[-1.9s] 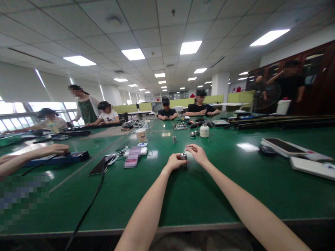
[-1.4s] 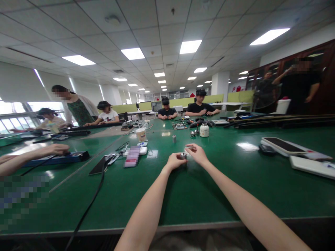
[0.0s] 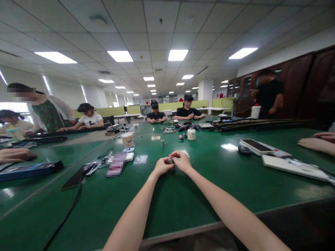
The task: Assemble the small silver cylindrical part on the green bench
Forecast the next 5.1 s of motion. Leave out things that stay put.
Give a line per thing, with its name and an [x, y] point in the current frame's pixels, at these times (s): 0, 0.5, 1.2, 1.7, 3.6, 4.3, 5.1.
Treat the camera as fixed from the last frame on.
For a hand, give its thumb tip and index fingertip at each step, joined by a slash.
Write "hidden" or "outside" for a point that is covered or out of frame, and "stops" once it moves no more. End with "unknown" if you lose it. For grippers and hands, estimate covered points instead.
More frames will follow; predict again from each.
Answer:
left hand: [174, 166]/[173, 162] [175, 166]/[174, 162] [172, 158]/[172, 158] [163, 158]/[162, 158] [170, 156]/[170, 153] [172, 155]/[166, 147] [172, 156]/[166, 146]
right hand: [172, 158]/[169, 157] [171, 155]/[173, 153] [170, 167]/[171, 160] [168, 166]/[170, 160] stops

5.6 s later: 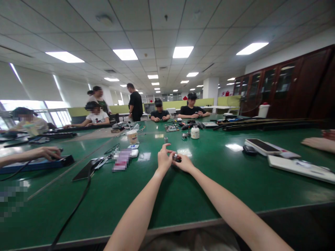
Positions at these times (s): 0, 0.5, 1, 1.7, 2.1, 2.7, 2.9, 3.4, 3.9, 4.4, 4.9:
left hand: [174, 152]/[171, 145] [166, 160]/[166, 157] [173, 152]/[172, 149] [174, 153]/[174, 149] [174, 153]/[174, 149] [174, 154]/[173, 149] [176, 153]/[172, 150] [176, 154]/[172, 151] [175, 153]/[171, 149] [175, 153]/[172, 149] [166, 155]/[164, 152]

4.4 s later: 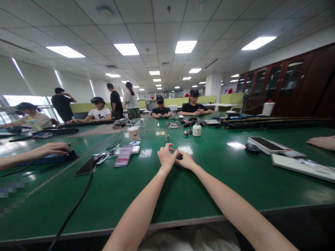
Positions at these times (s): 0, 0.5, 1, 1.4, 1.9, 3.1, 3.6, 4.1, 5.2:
left hand: [177, 150]/[173, 146] [167, 152]/[166, 148] [173, 148]/[171, 145] [175, 149]/[173, 147] [176, 152]/[176, 148] [172, 148]/[172, 147] [176, 149]/[174, 146] [175, 150]/[174, 147] [168, 151]/[166, 147]

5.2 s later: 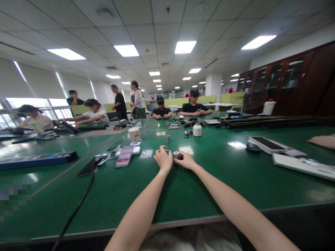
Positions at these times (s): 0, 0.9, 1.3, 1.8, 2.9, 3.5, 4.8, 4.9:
left hand: [169, 152]/[167, 148] [176, 150]/[175, 148] [176, 151]/[174, 147] [178, 151]/[174, 146] [168, 153]/[164, 149] [169, 151]/[168, 149] [178, 154]/[176, 149] [179, 156]/[177, 150]

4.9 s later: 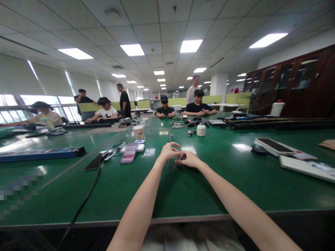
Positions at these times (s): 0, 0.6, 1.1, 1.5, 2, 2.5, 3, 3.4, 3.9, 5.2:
small silver metal cylinder: [179, 158] [179, 158] [179, 158] [176, 160] stops
left hand: [182, 155]/[180, 148] [180, 147]/[176, 142] [170, 161]/[168, 156] [173, 153]/[170, 151] [177, 156]/[174, 153] [180, 167]/[175, 153] [180, 170]/[177, 163] [180, 170]/[177, 162] [180, 170]/[177, 162] [178, 167]/[176, 166]
right hand: [176, 162]/[179, 158] [176, 164]/[179, 160] [176, 164]/[179, 160] [173, 167]/[176, 162] [171, 168]/[172, 160] [180, 167]/[176, 159] [180, 158]/[175, 156] [173, 157]/[171, 155] [183, 162]/[182, 157] [173, 157]/[172, 156]

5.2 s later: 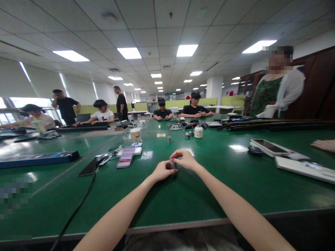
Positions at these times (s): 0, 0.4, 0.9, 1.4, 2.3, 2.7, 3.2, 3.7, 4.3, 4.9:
right hand: [172, 161]/[171, 159] [170, 159]/[172, 156] [177, 155]/[178, 152] [182, 158]/[183, 155] [172, 161]/[172, 160] [172, 161]/[172, 158] [171, 161]/[173, 159] [173, 156]/[173, 153] [177, 156]/[178, 151] [173, 153]/[175, 153]

